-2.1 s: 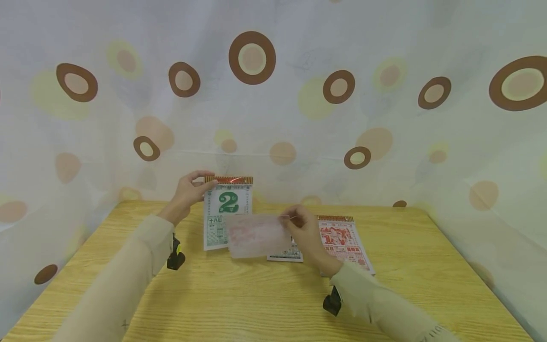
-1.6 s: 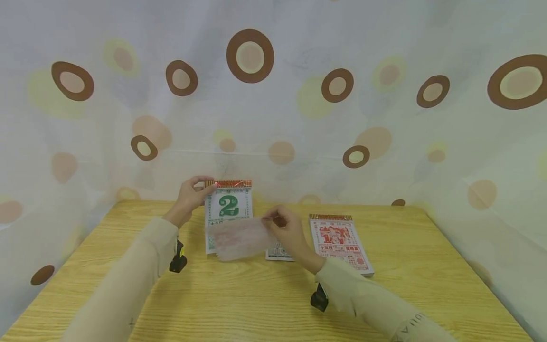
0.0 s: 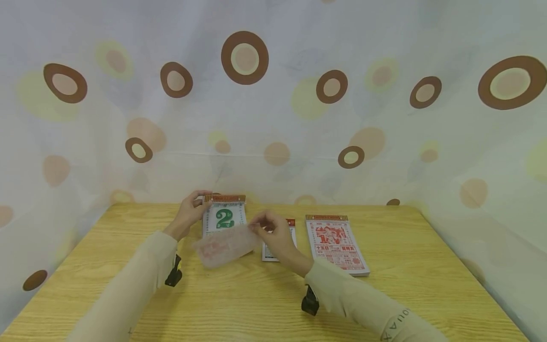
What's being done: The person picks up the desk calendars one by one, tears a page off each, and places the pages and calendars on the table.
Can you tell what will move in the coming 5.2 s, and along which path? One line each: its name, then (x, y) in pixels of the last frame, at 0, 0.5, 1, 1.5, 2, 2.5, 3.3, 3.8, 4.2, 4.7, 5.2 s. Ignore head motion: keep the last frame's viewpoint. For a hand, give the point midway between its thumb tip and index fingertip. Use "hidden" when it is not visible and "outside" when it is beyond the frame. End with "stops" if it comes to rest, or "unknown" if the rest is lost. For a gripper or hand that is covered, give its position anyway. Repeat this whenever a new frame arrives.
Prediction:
red-print calendar page: (227, 246) (218, 263) (228, 274) (229, 282) (228, 282) (226, 281) (223, 285) (222, 285) (227, 286) stops
left hand: (220, 195) (218, 200) (215, 203) (214, 203) (215, 208) (220, 206) (223, 207) (220, 207) (220, 202) (237, 207) (258, 214)
right hand: (258, 222) (256, 248) (259, 262) (257, 277) (255, 284) (253, 286) (249, 290) (249, 287) (257, 266) (279, 237) (294, 221)

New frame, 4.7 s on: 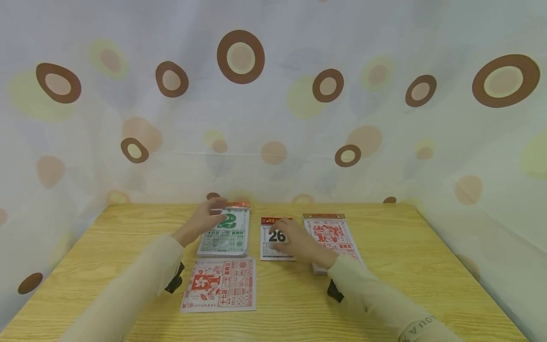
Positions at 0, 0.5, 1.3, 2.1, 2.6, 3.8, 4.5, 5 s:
small black-print calendar with red header: (276, 238) (276, 238) (276, 238) (278, 238) (278, 237) (278, 227) (280, 219) (281, 216)
left hand: (235, 207) (255, 213) (270, 218) (272, 220) (272, 216) (271, 206) (275, 197) (276, 192)
right hand: (277, 236) (292, 220) (294, 217) (292, 221) (293, 218) (296, 206) (298, 197) (300, 193)

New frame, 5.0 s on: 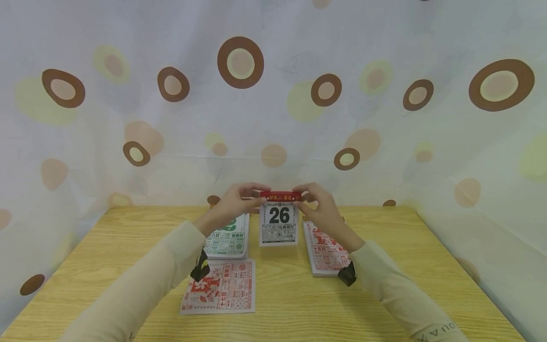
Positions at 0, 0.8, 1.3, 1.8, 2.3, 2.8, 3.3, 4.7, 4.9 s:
right hand: (299, 196) (299, 206) (285, 230) (280, 235) (279, 236) (283, 235) (293, 225) (307, 216) (307, 215)

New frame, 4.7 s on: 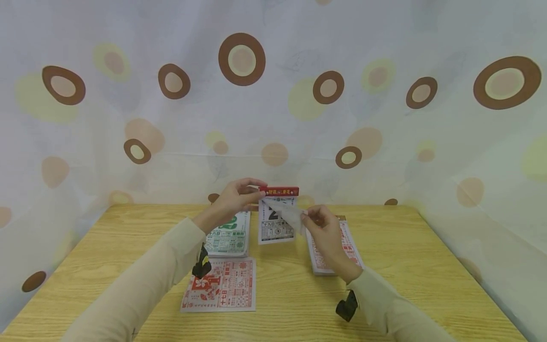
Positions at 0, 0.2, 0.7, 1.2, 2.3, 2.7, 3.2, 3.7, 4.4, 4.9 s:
small calendar page numbered 26: (288, 214) (288, 214) (291, 214) (295, 214) (297, 215) (298, 215) (303, 217) stops
right hand: (308, 214) (308, 214) (311, 211) (316, 209) (320, 208) (321, 208) (326, 208) (326, 207) stops

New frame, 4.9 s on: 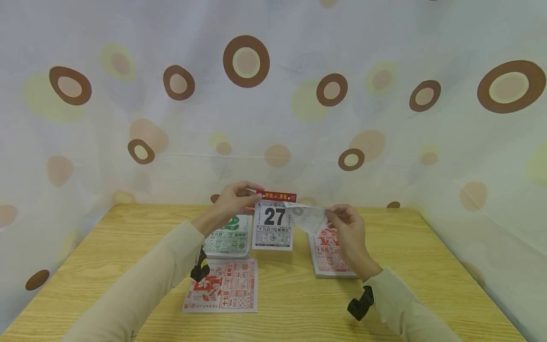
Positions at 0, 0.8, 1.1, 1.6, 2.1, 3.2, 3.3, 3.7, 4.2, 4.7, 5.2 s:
small black-print calendar with red header: (274, 220) (276, 220) (276, 220) (274, 220) (274, 221) (276, 221) (276, 221) (277, 221) (276, 221) (255, 214) (260, 217)
small calendar page numbered 26: (309, 218) (310, 217) (310, 217) (309, 217) (309, 217) (308, 221) (308, 221) (310, 222) (312, 220) (327, 212) (324, 218)
left hand: (269, 192) (271, 192) (270, 192) (269, 193) (269, 193) (270, 193) (270, 193) (271, 193) (268, 192) (248, 188) (255, 191)
right hand: (333, 210) (335, 209) (334, 209) (334, 209) (332, 209) (328, 208) (328, 208) (329, 208) (336, 207) (352, 206) (345, 209)

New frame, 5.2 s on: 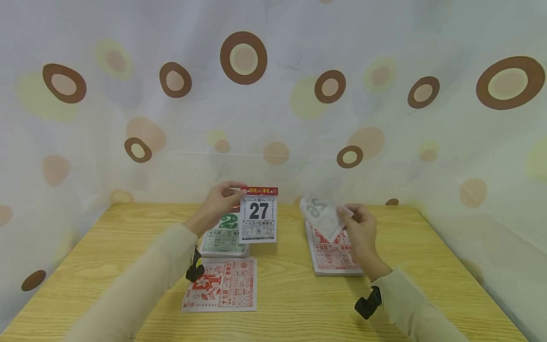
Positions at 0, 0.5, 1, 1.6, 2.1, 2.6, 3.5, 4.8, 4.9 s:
small black-print calendar with red header: (258, 215) (266, 213) (271, 216) (273, 221) (275, 223) stops
small calendar page numbered 26: (322, 216) (319, 224) (310, 232) (299, 248) (293, 253) (290, 260) (285, 270) stops
left hand: (254, 189) (261, 187) (268, 191) (269, 196) (270, 204) (268, 205) (269, 212) stops
right hand: (344, 206) (335, 214) (323, 227) (308, 245) (302, 253) (293, 264) (281, 279) (283, 268) (285, 265)

